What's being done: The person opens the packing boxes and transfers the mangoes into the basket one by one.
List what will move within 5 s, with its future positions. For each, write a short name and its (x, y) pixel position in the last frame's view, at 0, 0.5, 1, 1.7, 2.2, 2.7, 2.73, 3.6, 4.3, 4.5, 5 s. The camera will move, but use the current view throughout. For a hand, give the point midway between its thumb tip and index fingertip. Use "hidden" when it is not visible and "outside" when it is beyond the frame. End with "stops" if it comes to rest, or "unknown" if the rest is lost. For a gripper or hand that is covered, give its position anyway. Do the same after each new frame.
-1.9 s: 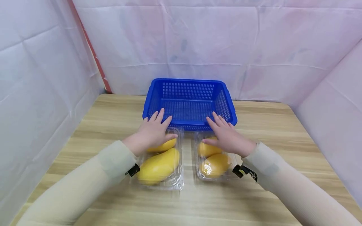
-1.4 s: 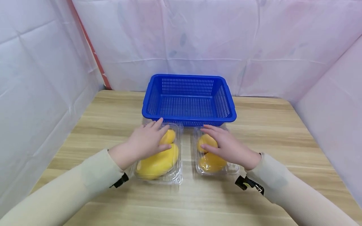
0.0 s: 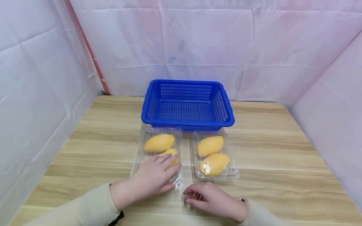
left hand: (183, 178) (184, 183) (184, 189) (187, 186) (188, 183) stops
right hand: (190, 202) (186, 197) (183, 196) (183, 195) (184, 194) (183, 193) (183, 193) (184, 192) stops

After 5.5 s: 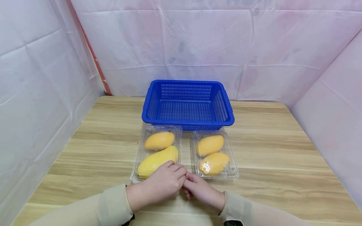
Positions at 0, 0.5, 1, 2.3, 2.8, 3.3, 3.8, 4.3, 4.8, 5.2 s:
left hand: (188, 180) (187, 180) (187, 180) (187, 181) (186, 183) (185, 163) (187, 135) (189, 137) (186, 137) (186, 135)
right hand: (185, 187) (185, 187) (185, 186) (197, 161) (192, 134) (188, 133) (186, 132) (187, 133) stops

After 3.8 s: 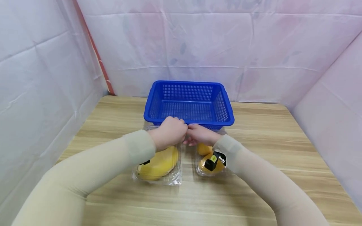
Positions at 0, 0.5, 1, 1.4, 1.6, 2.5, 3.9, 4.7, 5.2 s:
left hand: (187, 134) (190, 136) (187, 136) (187, 134) (187, 135) (186, 136) (184, 135) (173, 126) (142, 113)
right hand: (186, 132) (188, 132) (187, 133) (188, 134) (188, 134) (185, 143) (180, 143) (186, 145) (192, 146)

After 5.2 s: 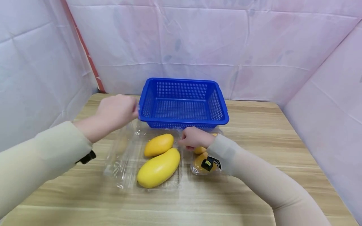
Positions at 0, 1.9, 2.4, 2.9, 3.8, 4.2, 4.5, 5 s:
left hand: (135, 112) (117, 139) (167, 143) (174, 143) stops
right hand: (187, 146) (222, 111) (221, 115) (220, 116) (225, 109) stops

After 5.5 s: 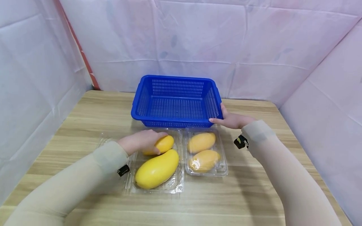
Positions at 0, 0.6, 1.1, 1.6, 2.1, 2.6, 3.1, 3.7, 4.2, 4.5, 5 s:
small orange-yellow mango: (158, 145) (159, 145) (160, 142) (159, 140) (160, 139) (161, 138) (161, 137) (161, 136) (161, 134) (161, 133) (161, 131)
left hand: (170, 145) (170, 145) (169, 143) (168, 141) (168, 140) (169, 139) (169, 138) (169, 137) (169, 136) (169, 135) (168, 132)

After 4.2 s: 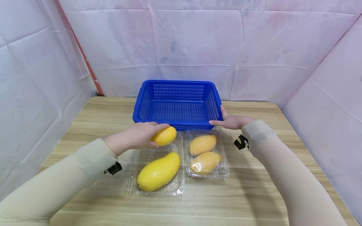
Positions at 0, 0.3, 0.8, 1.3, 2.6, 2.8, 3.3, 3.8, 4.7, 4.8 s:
small orange-yellow mango: (162, 137) (162, 135) (162, 134) (162, 132) (163, 129) (163, 129) (162, 128) (163, 127) (162, 122) (162, 122)
left hand: (169, 138) (169, 137) (169, 134) (169, 133) (169, 130) (169, 130) (169, 129) (169, 127) (168, 123) (168, 122)

